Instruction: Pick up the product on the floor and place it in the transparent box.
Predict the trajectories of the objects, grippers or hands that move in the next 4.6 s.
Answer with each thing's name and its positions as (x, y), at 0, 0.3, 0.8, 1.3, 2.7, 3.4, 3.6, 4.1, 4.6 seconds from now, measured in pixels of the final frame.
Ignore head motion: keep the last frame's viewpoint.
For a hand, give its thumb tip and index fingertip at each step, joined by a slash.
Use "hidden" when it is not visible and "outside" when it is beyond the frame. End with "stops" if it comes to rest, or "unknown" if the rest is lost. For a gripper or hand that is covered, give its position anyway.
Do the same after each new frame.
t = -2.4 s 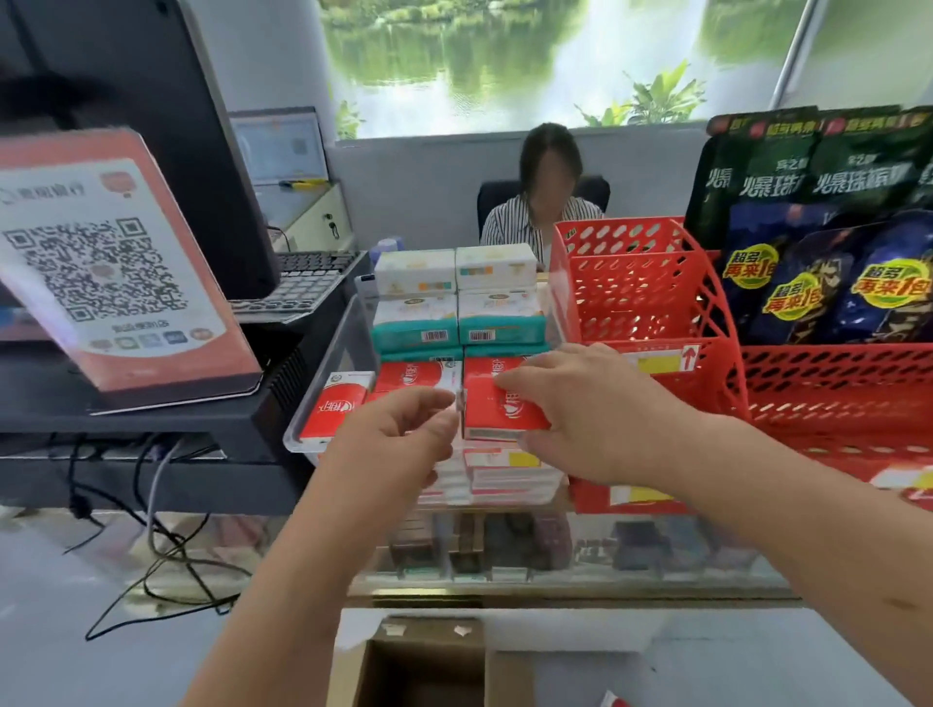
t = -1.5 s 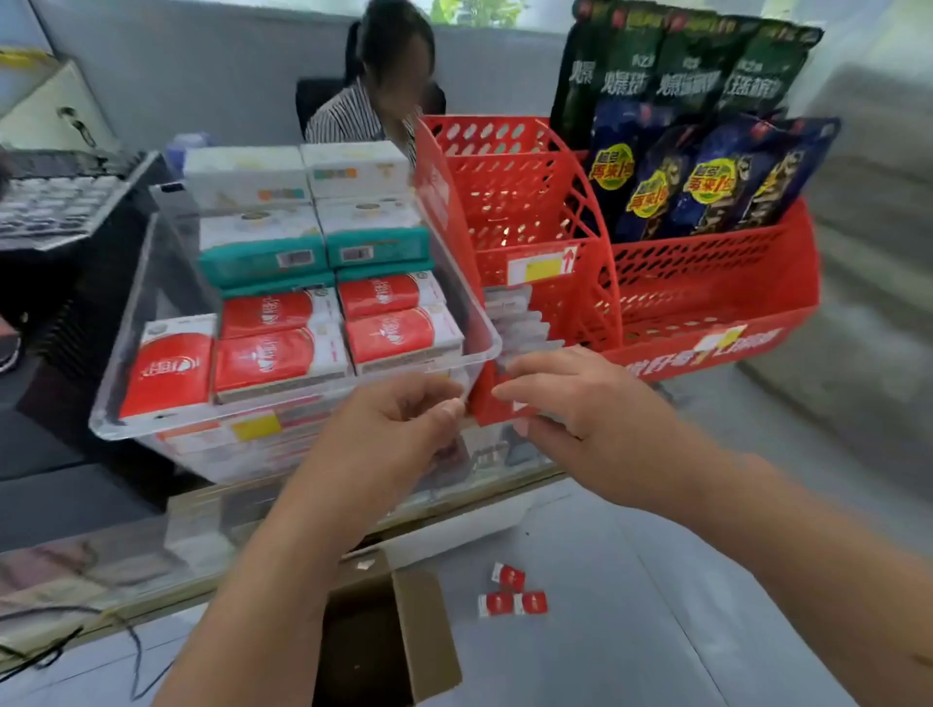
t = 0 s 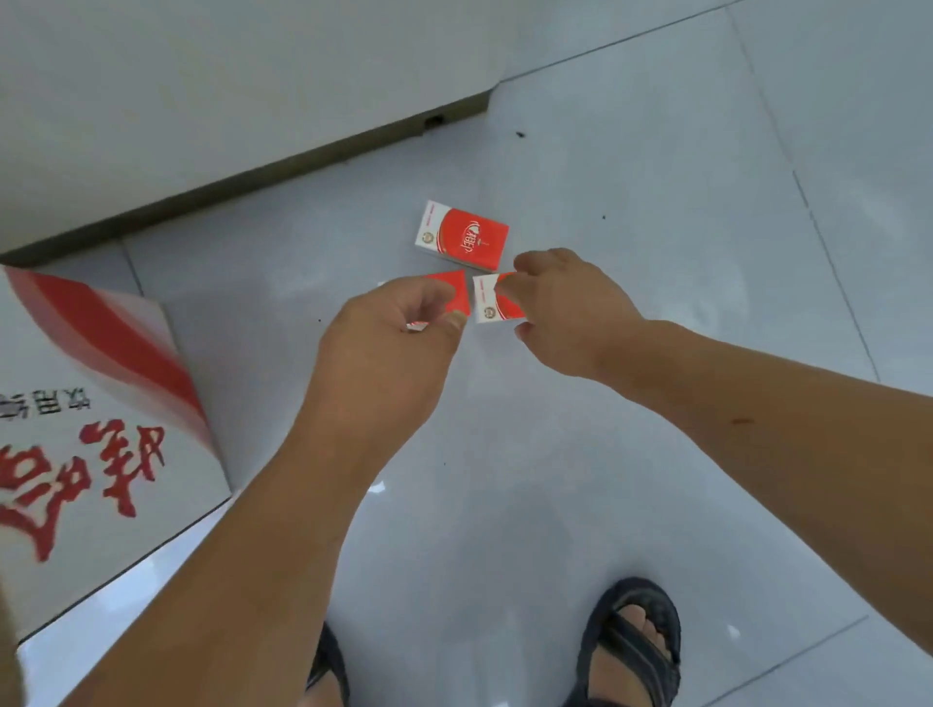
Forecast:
left hand: (454, 308)/(466, 294) (441, 321)/(446, 304) unknown

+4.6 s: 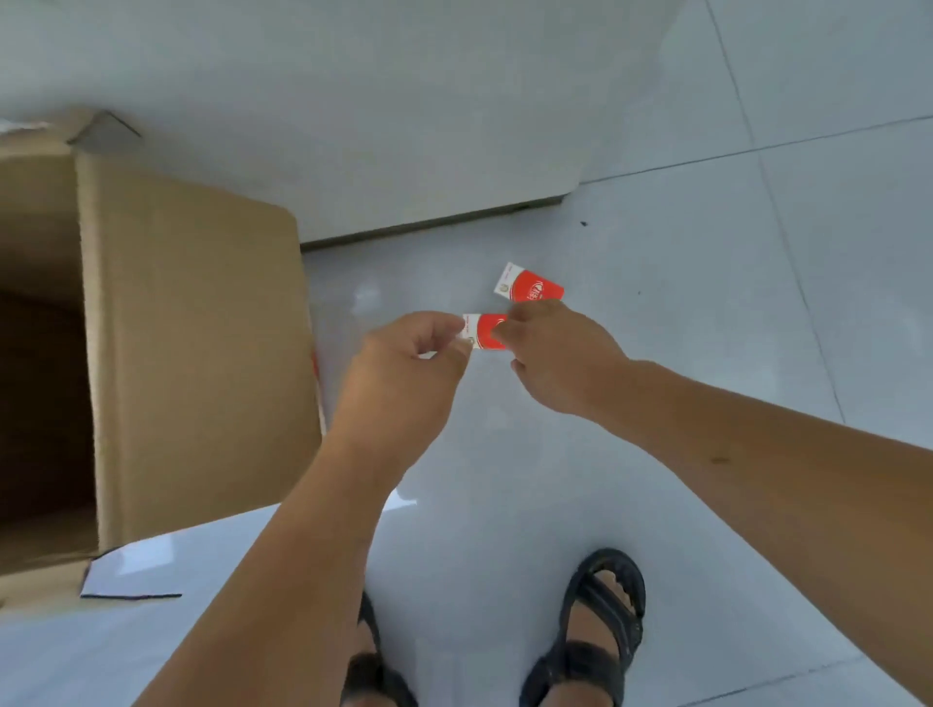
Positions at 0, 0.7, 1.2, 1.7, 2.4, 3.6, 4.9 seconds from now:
left hand: (466, 335)/(478, 329) (463, 360)/(462, 329) unknown
right hand: (525, 353)/(504, 331) (493, 350)/(477, 317) unknown

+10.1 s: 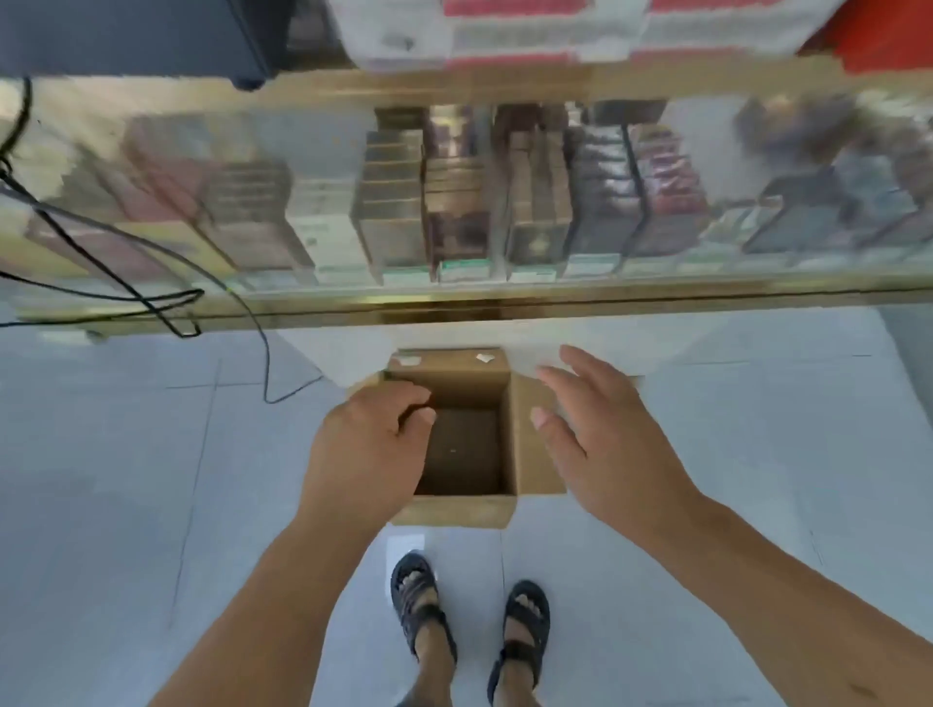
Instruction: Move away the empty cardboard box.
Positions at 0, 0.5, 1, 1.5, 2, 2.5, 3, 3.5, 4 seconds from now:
open empty cardboard box: (456, 437) (456, 437) (430, 449) (272, 564) outside outside outside outside outside
left hand: (422, 401)/(432, 387) (398, 439)/(393, 413) (361, 465)/(367, 429) (180, 639)/(170, 577) outside outside outside outside outside
right hand: (539, 404)/(537, 364) (486, 444)/(495, 418) (504, 448)/(494, 410) (366, 508)/(334, 486) outside outside outside outside outside

